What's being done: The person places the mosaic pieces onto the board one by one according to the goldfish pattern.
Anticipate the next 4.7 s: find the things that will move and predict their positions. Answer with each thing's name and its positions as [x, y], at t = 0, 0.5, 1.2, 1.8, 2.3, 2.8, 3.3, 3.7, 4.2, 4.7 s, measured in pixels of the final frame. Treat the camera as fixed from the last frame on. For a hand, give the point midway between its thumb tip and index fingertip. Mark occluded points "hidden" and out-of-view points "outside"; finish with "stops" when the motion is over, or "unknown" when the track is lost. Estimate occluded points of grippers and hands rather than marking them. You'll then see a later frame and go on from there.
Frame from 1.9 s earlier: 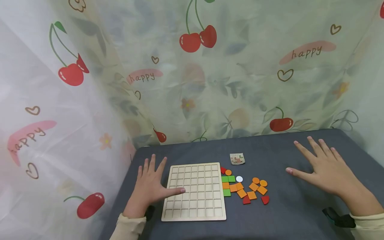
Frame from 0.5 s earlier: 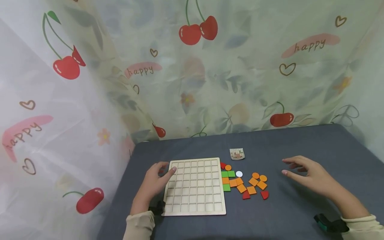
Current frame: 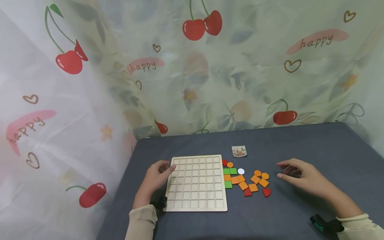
green square tile: [233, 171] [233, 171] [233, 171] [233, 171] [233, 171] [233, 171] [233, 170] [233, 169] [223, 169] [217, 171]
left hand: [173, 162] [174, 165] [171, 169] stops
right hand: [274, 168] [268, 169] [242, 166] [231, 168] [230, 169] [230, 169] [230, 170] [230, 169] [221, 169] [215, 170]

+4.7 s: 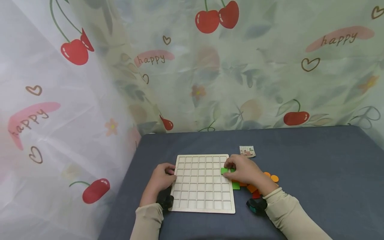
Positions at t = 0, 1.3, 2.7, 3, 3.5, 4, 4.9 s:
green square tile: [236, 186] [236, 186] [236, 190] [237, 190] [237, 189] [229, 179] [217, 172]
right hand: [222, 170] [232, 177] [234, 189] [234, 189] [235, 188] [227, 178] [215, 170]

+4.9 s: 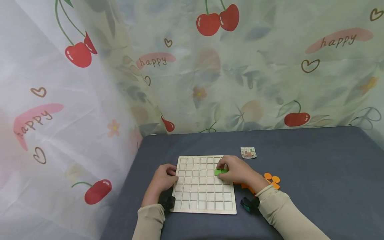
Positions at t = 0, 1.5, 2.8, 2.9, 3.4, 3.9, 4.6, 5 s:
green square tile: hidden [235, 173] [236, 174] [236, 174] [226, 167] [217, 165] stops
right hand: [216, 171] [232, 170] [234, 173] [234, 172] [224, 166] [215, 164] [215, 164] [219, 162]

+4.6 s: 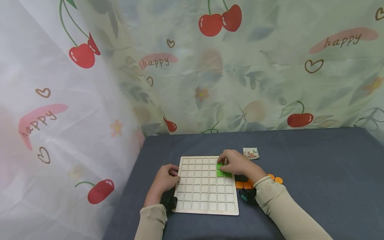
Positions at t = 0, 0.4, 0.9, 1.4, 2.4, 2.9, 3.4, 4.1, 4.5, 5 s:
right hand: [217, 164] [221, 163] [240, 162] [259, 173] [269, 178] [269, 181] [270, 186] stops

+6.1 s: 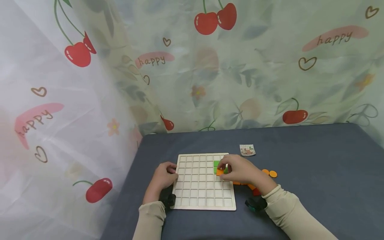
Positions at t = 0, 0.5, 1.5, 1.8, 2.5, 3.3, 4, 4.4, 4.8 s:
orange square tile: [220, 172] [209, 176] stops
orange square tile: [262, 187] [262, 187] [262, 187] [262, 187] [262, 187] [262, 185] [230, 180] [214, 182] [210, 184]
right hand: [218, 172] [208, 174] [217, 169] [235, 168] [255, 186] [256, 184] [228, 179] [211, 181] [208, 183]

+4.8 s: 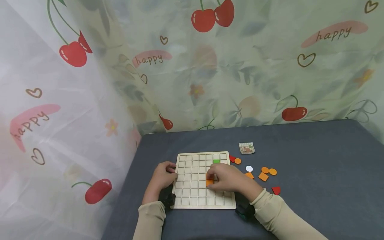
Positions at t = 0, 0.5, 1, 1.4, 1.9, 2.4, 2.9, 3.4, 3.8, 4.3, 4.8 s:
orange square tile: [252, 184] [252, 184] [252, 184] [252, 184] [252, 184] [252, 184] [254, 183] [252, 178] [237, 179] [211, 189] [210, 191]
right hand: [208, 182] [209, 182] [211, 181] [229, 177] [244, 180] [247, 182] [249, 181] [247, 177] [233, 179] [209, 189] [209, 190]

